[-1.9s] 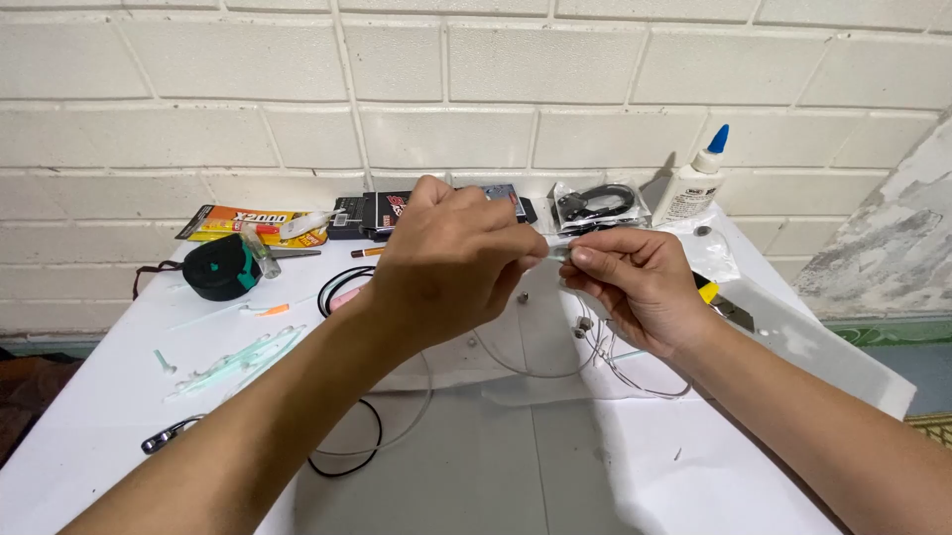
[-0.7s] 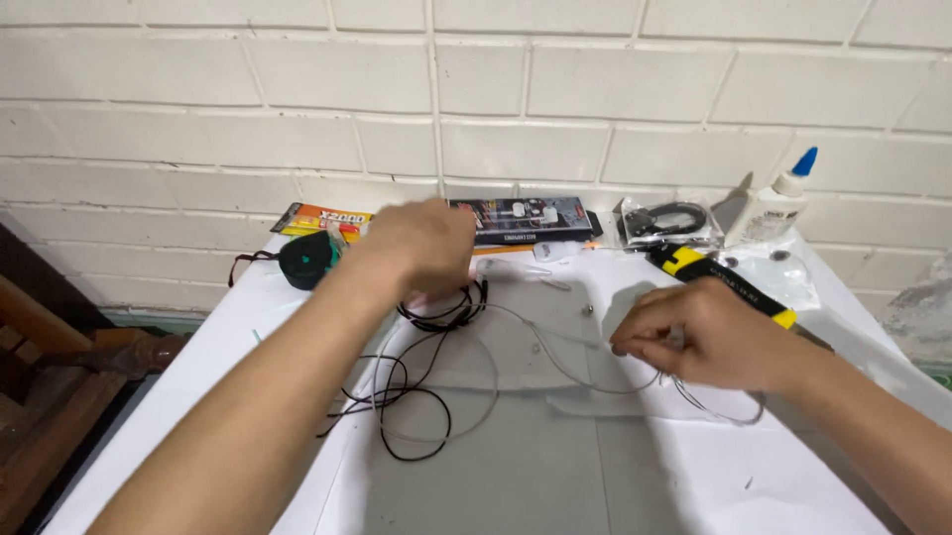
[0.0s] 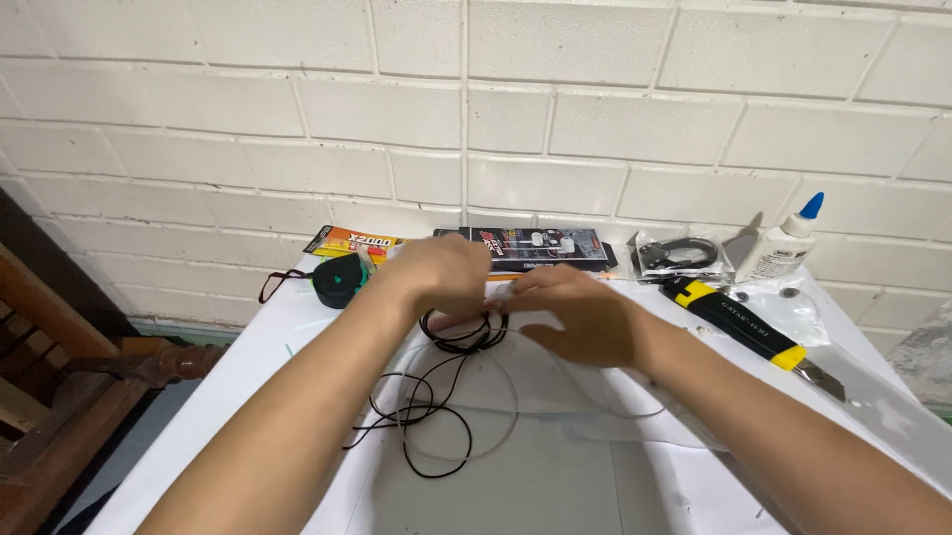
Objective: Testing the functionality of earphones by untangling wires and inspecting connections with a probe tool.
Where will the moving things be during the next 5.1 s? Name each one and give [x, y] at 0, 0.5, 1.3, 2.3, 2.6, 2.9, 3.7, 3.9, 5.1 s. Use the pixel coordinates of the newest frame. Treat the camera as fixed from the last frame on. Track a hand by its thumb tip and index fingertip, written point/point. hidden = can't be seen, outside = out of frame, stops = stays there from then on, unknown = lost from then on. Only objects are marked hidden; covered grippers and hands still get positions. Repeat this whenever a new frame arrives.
black wired earphones: [467, 336] [491, 351] [514, 331] [544, 260] [565, 261] [591, 279] [658, 182] [604, 287] [620, 192]
white wired earphones: [625, 412] [625, 412] [625, 412] [625, 412] [625, 412] [625, 412] [733, 393] [727, 383] hidden
pink stick-shaped tool: [464, 315] [427, 306] hidden [411, 309] stops
left hand: [465, 308]/[465, 298] [426, 318]/[420, 309] [490, 346]/[497, 331] [526, 237]/[530, 235] [558, 223]/[552, 229] [592, 264]/[601, 248] [502, 159]/[482, 162] [483, 153]/[458, 169] [311, 188]/[271, 165]
right hand: [521, 328]/[501, 309] [532, 336]/[528, 336] [624, 285]/[624, 269] [786, 339]/[745, 326] [779, 328]/[738, 327] [630, 317]/[621, 224] [890, 118]/[867, 135] outside/[918, 129] unknown

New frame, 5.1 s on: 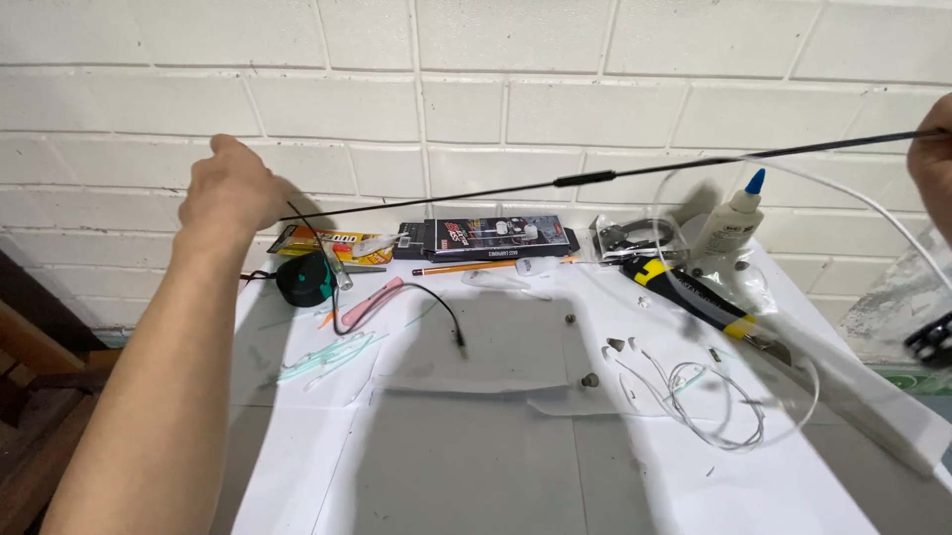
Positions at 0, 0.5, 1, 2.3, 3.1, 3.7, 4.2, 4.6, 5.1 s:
black wired earphones: [583, 178] [621, 197] hidden [601, 276] [595, 288] [596, 284] [584, 272] [589, 265] [533, 313]
left hand: [274, 187]/[231, 166] [239, 207]/[208, 183] [331, 183]/[284, 149] [605, 278]/[605, 257] [596, 298]/[596, 276] [583, 282]/[586, 274] [584, 279]/[577, 261] [581, 272]/[569, 262] [513, 316]/[499, 303]

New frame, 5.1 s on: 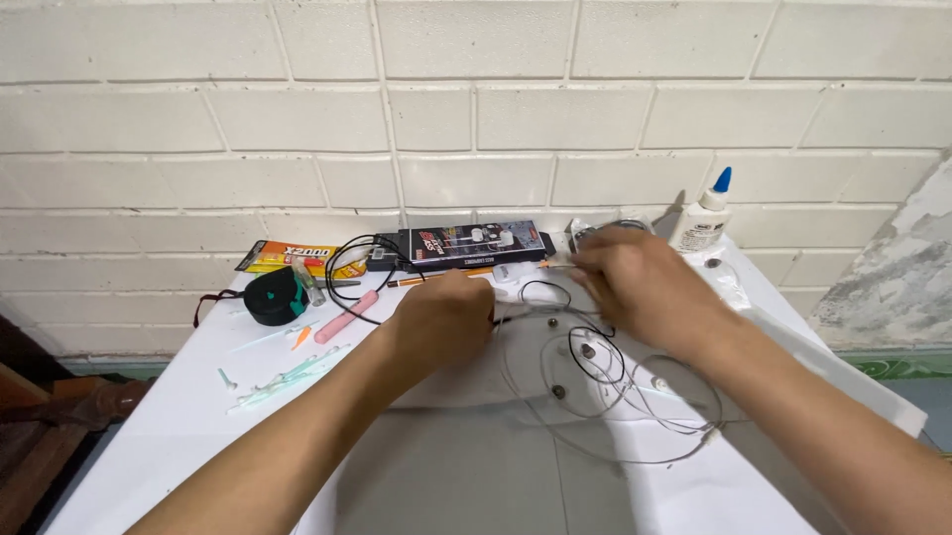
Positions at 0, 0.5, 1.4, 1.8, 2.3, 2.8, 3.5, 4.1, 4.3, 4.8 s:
black wired earphones: [506, 318] [523, 293] [518, 318] [452, 333] [532, 323] stops
yellow and black utility knife: [610, 277] [610, 277] [610, 277] [723, 320] [686, 173] [422, 317] [413, 323] [414, 327] stops
left hand: [488, 321]/[473, 309] [506, 289]/[508, 289] [380, 226]/[384, 226] [704, 307]/[727, 295] [655, 225]/[697, 137] [534, 339]/[498, 303] [528, 333]/[497, 313] stops
right hand: [584, 284]/[578, 282] [546, 304]/[534, 299] [548, 316]/[530, 305] [546, 326]/[540, 313] [544, 329]/[540, 323] [551, 327]/[538, 320] [551, 332]/[538, 327] [552, 333]/[542, 320] stops

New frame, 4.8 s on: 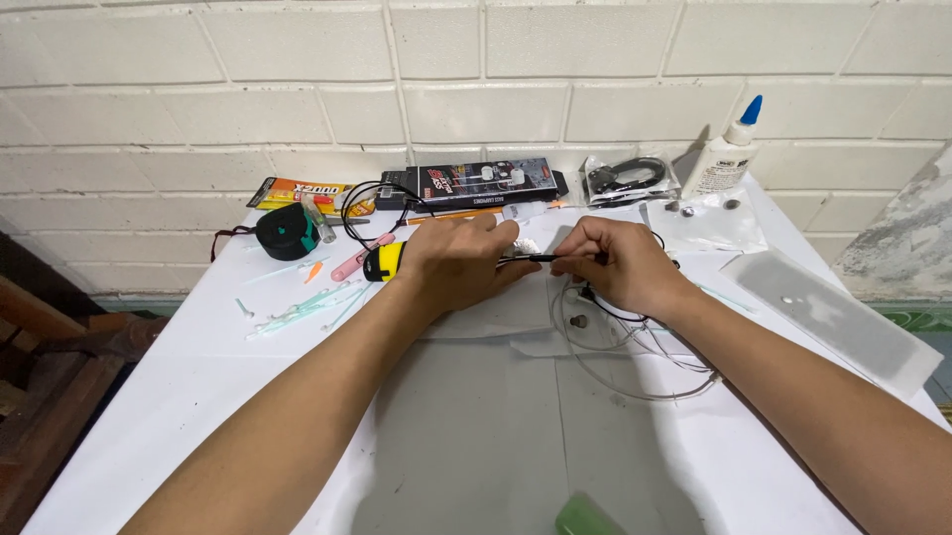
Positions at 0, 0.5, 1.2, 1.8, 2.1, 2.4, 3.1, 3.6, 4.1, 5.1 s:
yellow and black utility knife: [416, 260] [416, 259] [418, 259] [426, 256] [435, 259] [435, 259] [438, 262] [430, 250] [407, 226] [404, 244]
left hand: [529, 265]/[500, 245] [530, 264]/[501, 245] [526, 270]/[503, 251] [532, 267]/[511, 245] [529, 261]/[527, 251] [525, 257]/[524, 252] [532, 255]/[529, 254] [539, 257]/[524, 239] [549, 259]/[495, 244] [534, 272]/[493, 249]
right hand: [561, 268]/[556, 257] [562, 269]/[558, 259] [560, 268]/[556, 263] [559, 263]/[551, 258] [564, 261]/[554, 255] [566, 256]/[556, 258] [574, 259]/[568, 255] [568, 246]/[566, 240] [563, 255]/[554, 255] [558, 255]/[546, 254]

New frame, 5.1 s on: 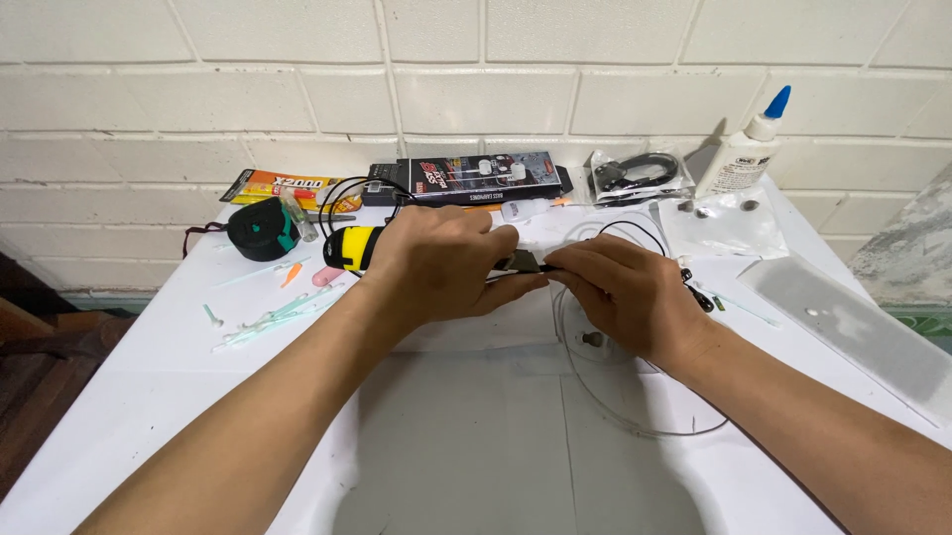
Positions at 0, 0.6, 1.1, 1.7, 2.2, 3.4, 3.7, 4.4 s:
black wired earphones: [544, 269] [553, 250] [551, 247] [552, 245] [551, 247] [549, 268] [549, 261] [555, 261]
small black remote cover: hidden hidden hidden hidden hidden [525, 236] [531, 240] [527, 274]
left hand: [537, 281]/[491, 253] [543, 245]/[548, 244] [536, 254]/[544, 251] [536, 251]/[542, 246] [535, 256]/[543, 251] [512, 238]/[518, 240] [516, 237]/[527, 239] [512, 262]/[516, 258]
right hand: [564, 261]/[551, 261] [564, 247]/[554, 244] [568, 254]/[556, 239] [568, 255]/[560, 241] [561, 254]/[551, 242] [564, 276]/[552, 261] [563, 268]/[549, 259] [580, 251]/[554, 234]

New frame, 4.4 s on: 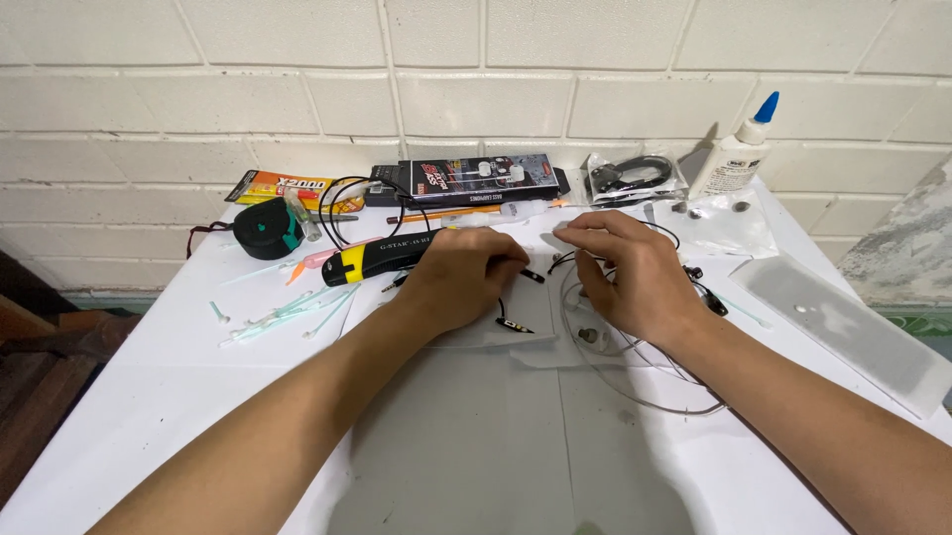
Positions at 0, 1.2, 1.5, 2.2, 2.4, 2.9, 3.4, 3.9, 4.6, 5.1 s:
black wired earphones: [559, 263] [556, 273] [556, 266] [571, 231] [575, 226] [570, 233] [567, 235] [564, 235] [563, 234] [578, 221]
yellow and black utility knife: [387, 256] [387, 256] [387, 256] [387, 256] [387, 256] [406, 247] [434, 161] [461, 188] [489, 252] [481, 250]
left hand: [516, 263]/[521, 260] [530, 245]/[520, 247] [516, 268]/[509, 267] [371, 206]/[374, 201] [384, 241]/[378, 224] [407, 242]/[399, 243] [447, 174]/[445, 162] [468, 198]/[477, 168] [470, 231]/[479, 219] [391, 238]/[391, 236]
right hand: [583, 253]/[559, 237] [555, 275]/[545, 266] [559, 270]/[550, 266] [592, 233]/[591, 257] [600, 229]/[595, 251] [595, 236]/[589, 256] [596, 238]/[584, 258] [595, 239]/[582, 257] [590, 240]/[579, 257] [601, 226]/[592, 257]

